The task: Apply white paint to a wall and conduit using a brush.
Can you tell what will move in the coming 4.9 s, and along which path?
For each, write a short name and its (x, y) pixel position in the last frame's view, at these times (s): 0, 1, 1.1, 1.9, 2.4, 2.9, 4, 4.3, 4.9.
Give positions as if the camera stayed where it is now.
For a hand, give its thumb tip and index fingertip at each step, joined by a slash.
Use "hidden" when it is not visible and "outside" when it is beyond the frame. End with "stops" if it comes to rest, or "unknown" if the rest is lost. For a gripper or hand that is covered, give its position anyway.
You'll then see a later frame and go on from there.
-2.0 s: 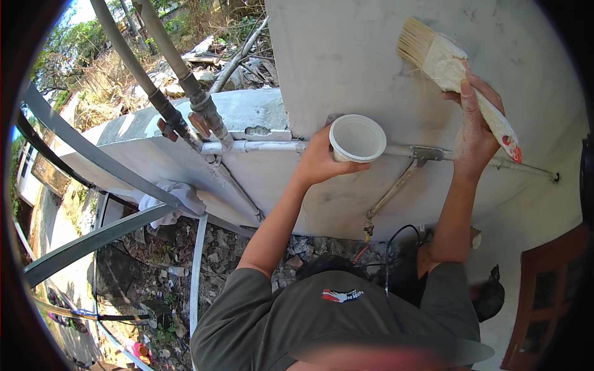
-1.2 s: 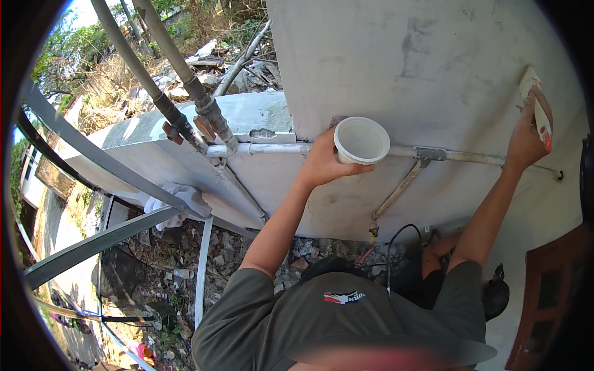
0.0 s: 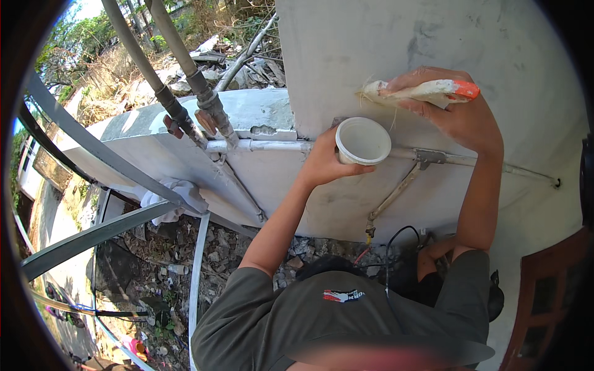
white paintbrush with orange tip: (418, 92) (485, 36) (494, 39) (533, 80) (446, 60) (486, 84) (461, 114) (414, 106) (485, 115)
right hand: (404, 108)/(394, 93) (496, 43)/(497, 33) (508, 49)/(508, 40) (529, 72)/(532, 68) (442, 63)/(444, 53) (502, 92)/(501, 82) (454, 110)/(460, 102) (408, 110)/(415, 99) (497, 120)/(497, 112)

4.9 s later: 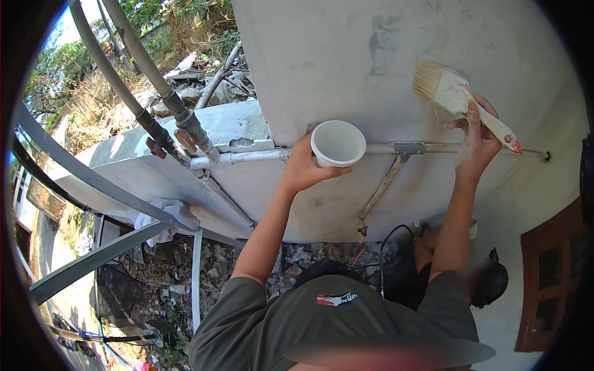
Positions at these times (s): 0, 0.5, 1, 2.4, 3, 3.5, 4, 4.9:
white paintbrush with orange tip: (460, 100) (479, 123) (384, 130) (417, 138) (446, 137) (479, 148) (432, 150) (409, 151)
right hand: (473, 103)/(472, 95) (475, 123)/(480, 115) (389, 139)/(395, 126) (422, 152)/(423, 141) (450, 148)/(451, 137) (476, 152)/(480, 146) (427, 153)/(430, 145) (413, 160)/(414, 154)

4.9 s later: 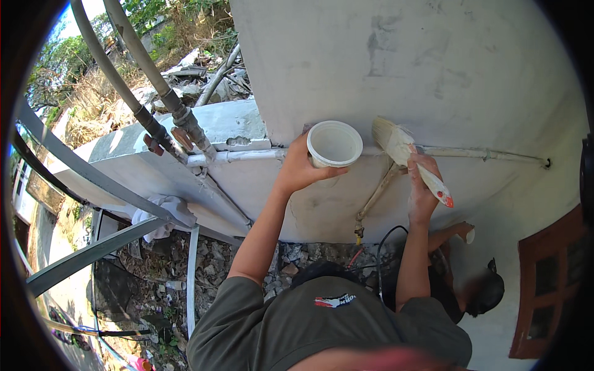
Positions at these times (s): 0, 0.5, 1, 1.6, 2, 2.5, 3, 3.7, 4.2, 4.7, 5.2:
white paintbrush with orange tip: (407, 154) (467, 156) (456, 154) (393, 163) (459, 161) (462, 156) (394, 158) (487, 162) (425, 154) (400, 150) (473, 153)
right hand: (411, 163)/(412, 157) (470, 159)/(471, 153) (451, 155)/(453, 149) (394, 174)/(396, 167) (462, 167)/(463, 159) (458, 158)/(462, 151) (392, 170)/(395, 161) (482, 166)/(485, 159) (422, 159)/(427, 151) (403, 165)/(407, 152) (470, 161)/(474, 154)

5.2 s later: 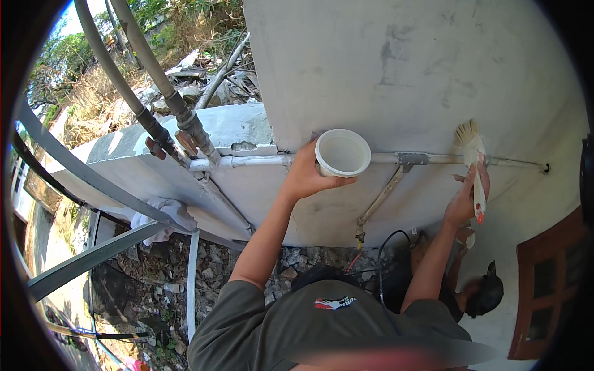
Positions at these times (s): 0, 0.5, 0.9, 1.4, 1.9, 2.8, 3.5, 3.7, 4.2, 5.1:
white paintbrush with orange tip: (476, 161) (466, 156) (407, 152) (452, 152) (455, 155) (484, 167) (442, 171) (482, 173) (481, 164) (459, 162)
white plastic paint cup: (343, 154) (343, 154) (342, 154) (341, 153) (337, 153) (331, 149) (332, 149) (332, 148) (333, 150) (340, 150)
right hand: (473, 169)/(478, 162) (462, 156)/(465, 151) (405, 163)/(409, 154) (457, 163)/(460, 155) (447, 157)/(453, 152) (485, 173)/(491, 168) (442, 179)/(446, 171) (481, 177)/(485, 170) (479, 164)/(483, 159) (459, 167)/(464, 160)

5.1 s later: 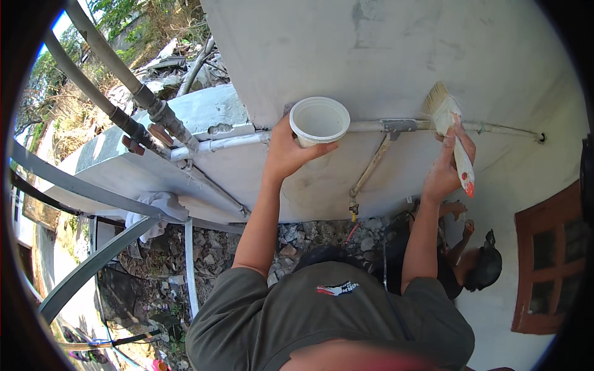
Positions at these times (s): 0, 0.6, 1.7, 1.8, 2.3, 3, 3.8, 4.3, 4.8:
white paintbrush with orange tip: (450, 128) (416, 133) (443, 125) (442, 124) (442, 126) (382, 111) (427, 97) (424, 105) (448, 123)
white plastic paint cup: (319, 122) (313, 123) (313, 123) (311, 122) (315, 121) (313, 123) (319, 123) (337, 157) (343, 144)
purplish sandpaper piece: (289, 109) hidden hidden hidden hidden (284, 110) (290, 107) (320, 117) (322, 105)
left hand: (333, 145)/(318, 112) (327, 149)/(313, 113) (328, 145)/(313, 112) (328, 145)/(313, 112) (331, 144)/(316, 112) (329, 147)/(314, 113) (332, 149)/(316, 112) (339, 178)/(330, 125) (347, 160)/(342, 116)
right hand: (451, 133)/(456, 126) (411, 142)/(417, 135) (443, 130)/(447, 123) (443, 130)/(447, 123) (449, 132)/(453, 123) (382, 122)/(390, 114) (431, 107)/(435, 97) (429, 115)/(431, 103) (463, 140)/(465, 121)

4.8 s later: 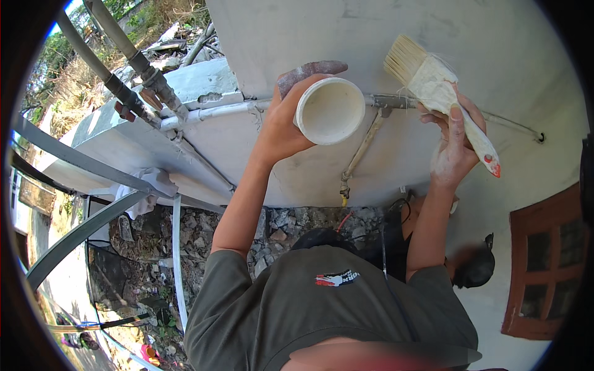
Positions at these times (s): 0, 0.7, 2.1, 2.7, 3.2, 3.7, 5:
white paintbrush with orange tip: (440, 93) (382, 95) (347, 94) (341, 89) (441, 84) (455, 96) (470, 106)
white plastic paint cup: (329, 111) (339, 94) (328, 103) (328, 108) (321, 105) (315, 103) (292, 101)
purplish sandpaper piece: (310, 71) (315, 62) (308, 66) (307, 67) (302, 67) (297, 68) (329, 84)
left hand: (334, 129)/(329, 82) (345, 116)/(338, 66) (329, 116)/(327, 76) (330, 117)/(328, 78) unknown
right hand: (456, 111)/(458, 93) (370, 96)/(373, 76) (341, 109)/(341, 85) (334, 105)/(336, 82) (497, 126)/(499, 90) (488, 124)/(485, 115) (470, 114)/(475, 110)

